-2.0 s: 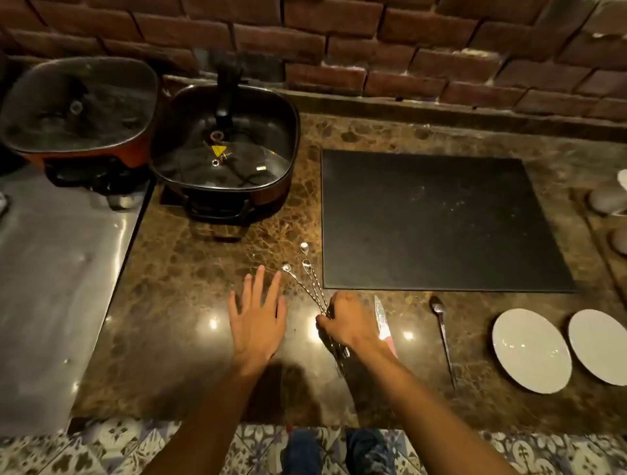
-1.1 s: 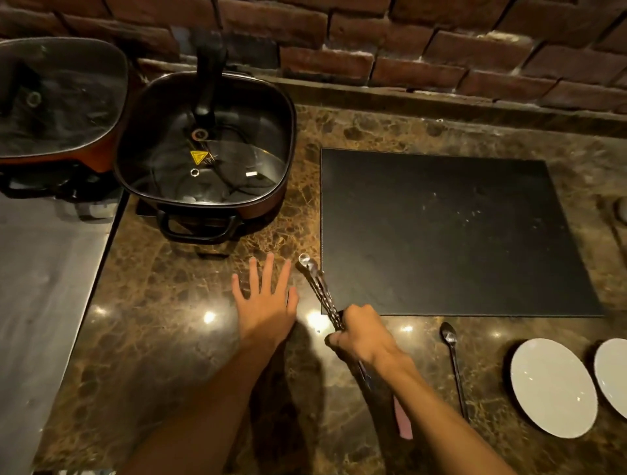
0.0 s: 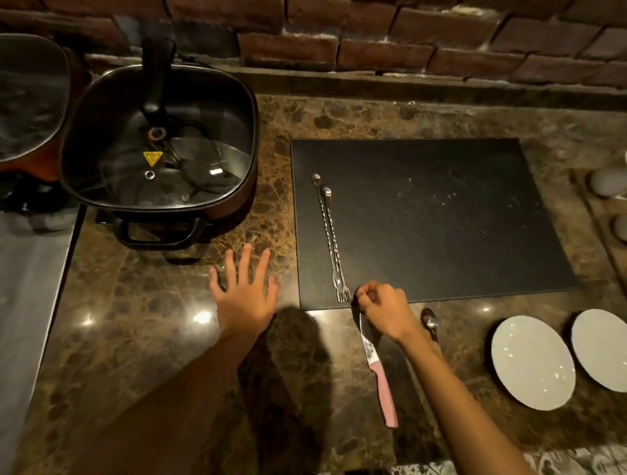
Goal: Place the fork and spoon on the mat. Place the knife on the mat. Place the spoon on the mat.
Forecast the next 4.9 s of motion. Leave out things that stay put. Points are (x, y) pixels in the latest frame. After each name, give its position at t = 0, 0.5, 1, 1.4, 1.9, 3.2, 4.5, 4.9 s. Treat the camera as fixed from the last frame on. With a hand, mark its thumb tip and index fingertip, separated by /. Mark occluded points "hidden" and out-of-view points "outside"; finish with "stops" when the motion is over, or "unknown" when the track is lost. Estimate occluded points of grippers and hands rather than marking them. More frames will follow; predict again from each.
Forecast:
pink-handled knife: (377, 367) (380, 375) (395, 318) (386, 248) (384, 238) stops
long metal spoon: (434, 338) (434, 338) (434, 338) (434, 338) (434, 338) (440, 356) (442, 228) (436, 227)
left hand: (268, 278)/(262, 252) (272, 282)/(267, 256) (287, 273)/(285, 248) (287, 273)/(283, 251) stops
right hand: (361, 297)/(358, 304) (371, 379)/(380, 374) (385, 329)/(397, 326) (380, 258)/(389, 259) (379, 244)/(392, 241) (436, 361)/(438, 369) (439, 228)/(444, 236) (434, 224)/(440, 229)

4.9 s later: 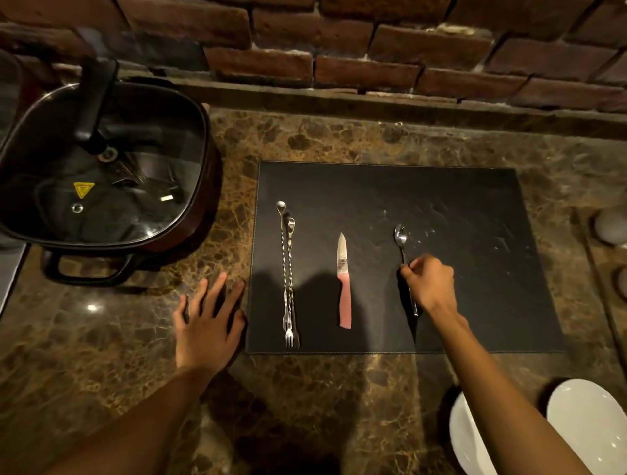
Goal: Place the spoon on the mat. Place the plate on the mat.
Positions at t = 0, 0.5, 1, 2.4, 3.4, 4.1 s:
small white plate: (480, 441) (480, 441) (480, 441) (499, 438) (491, 291) (486, 219)
left hand: (235, 314)/(234, 285) (235, 315)/(234, 287) (236, 315)/(237, 287) (444, 386)/(431, 349) (431, 390)/(420, 356) (427, 392)/(422, 354)
right hand: (403, 266)/(409, 271) (405, 267)/(409, 275) (405, 300)/(421, 305) (496, 384)/(496, 386) (520, 272)/(528, 286) (511, 233)/(515, 237)

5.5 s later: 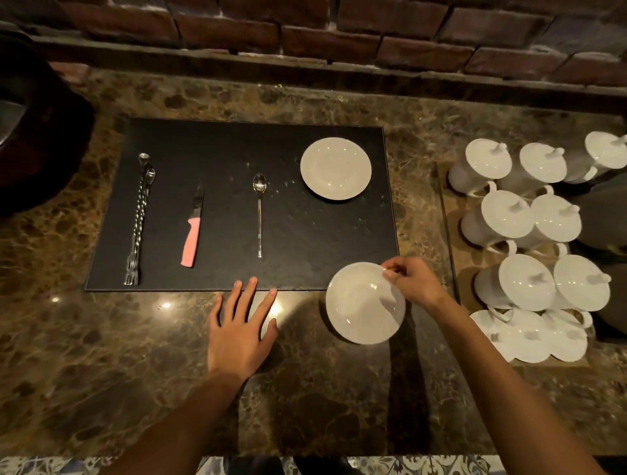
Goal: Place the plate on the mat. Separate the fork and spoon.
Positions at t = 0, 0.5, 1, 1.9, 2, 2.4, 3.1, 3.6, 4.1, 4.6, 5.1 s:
twisted metal bar spoon with fork end: (137, 217) (137, 217) (137, 217) (137, 217) (137, 217) (137, 217) (137, 217) (137, 217) (137, 217) (137, 217) (136, 202)
twisted metal bar spoon with fork end: (140, 224) (140, 224) (140, 224) (140, 224) (140, 224) (140, 224) (134, 221) (135, 222) (160, 215) (155, 213) (140, 203)
small white plate: (365, 303) (338, 246) stops
left hand: (270, 319)/(268, 290) (270, 325)/(268, 293) (271, 321)/(269, 290) (126, 318)/(126, 293) (101, 320)/(100, 295) (14, 277)/(30, 245) (82, 226)/(91, 205) stops
right hand: (384, 272)/(378, 274) (369, 232)/(364, 233) (374, 248)/(373, 250) (280, 306)/(272, 305) (256, 308)/(246, 307) (152, 289)/(138, 288) (125, 205)/(132, 210) (137, 213)/(140, 210) (167, 209)/(171, 210) (169, 205)/(172, 205) (127, 207)/(131, 210)

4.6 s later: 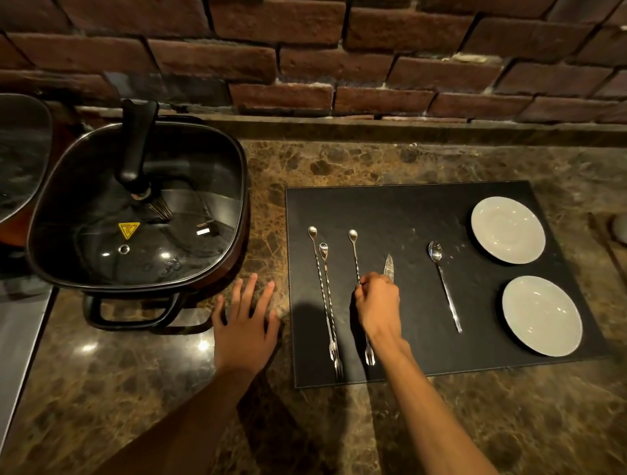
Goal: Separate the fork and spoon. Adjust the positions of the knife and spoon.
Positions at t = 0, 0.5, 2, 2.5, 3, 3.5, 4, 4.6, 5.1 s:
twisted metal bar spoon with fork end: (324, 299) (321, 281) (303, 302) stops
twisted metal bar spoon with fork end: (331, 309) (331, 309) (331, 304) (334, 293) stops
pink-handled knife: (391, 277) (391, 277) (391, 277) (391, 277) (391, 277) (391, 277) (393, 301) (420, 297) (413, 300)
right hand: (365, 285)/(361, 283) (325, 291)/(322, 292) (338, 306)/(333, 300) (338, 292)/(335, 288) (340, 285)/(338, 291) (374, 311)/(372, 306) (398, 317)/(401, 317) (421, 315)/(429, 318) (414, 319)/(422, 318)

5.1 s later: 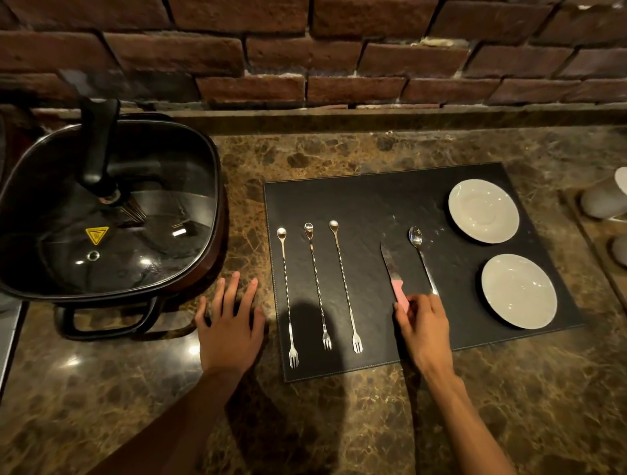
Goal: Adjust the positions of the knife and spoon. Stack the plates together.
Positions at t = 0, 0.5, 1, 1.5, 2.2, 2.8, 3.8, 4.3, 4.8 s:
long metal spoon: (426, 269) (426, 269) (426, 269) (426, 269) (428, 267) (440, 263) (459, 268) stops
left hand: (254, 308)/(249, 280) (255, 310)/(250, 282) (254, 308)/(250, 282) (257, 306)/(249, 278) (262, 300)/(256, 275) (261, 300)/(255, 275) (285, 294)/(284, 290) (473, 301)/(458, 296) (492, 299)/(471, 289)
right hand: (398, 305)/(406, 303) (394, 297)/(401, 296) (394, 301)/(406, 293) (409, 296)/(412, 293) (432, 269)/(427, 268) (443, 267)/(439, 268) (458, 301)/(461, 289) (561, 288)/(560, 282) (554, 281)/(556, 272)

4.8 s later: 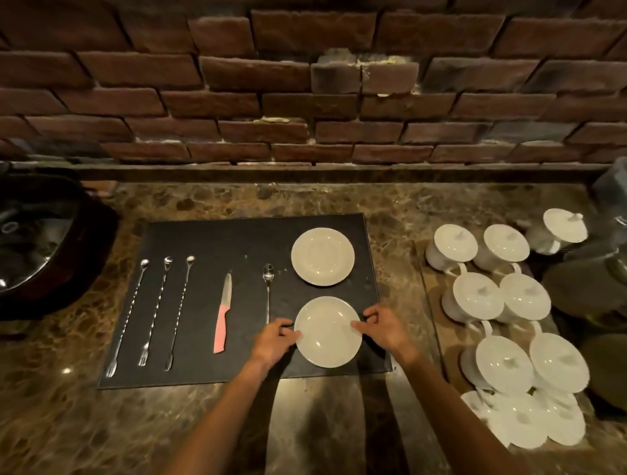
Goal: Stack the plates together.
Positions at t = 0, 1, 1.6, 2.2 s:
small white plate: (322, 256) hidden (322, 260) (330, 300)
small white plate: (328, 332) (323, 256) (322, 255) (330, 294)
left hand: (298, 336)/(292, 326) (295, 259)/(296, 252) (298, 255)/(296, 252) (303, 297)/(305, 293)
right hand: (352, 324)/(364, 316) (355, 258)/(353, 261) (350, 254)/(351, 252) (359, 294)/(355, 290)

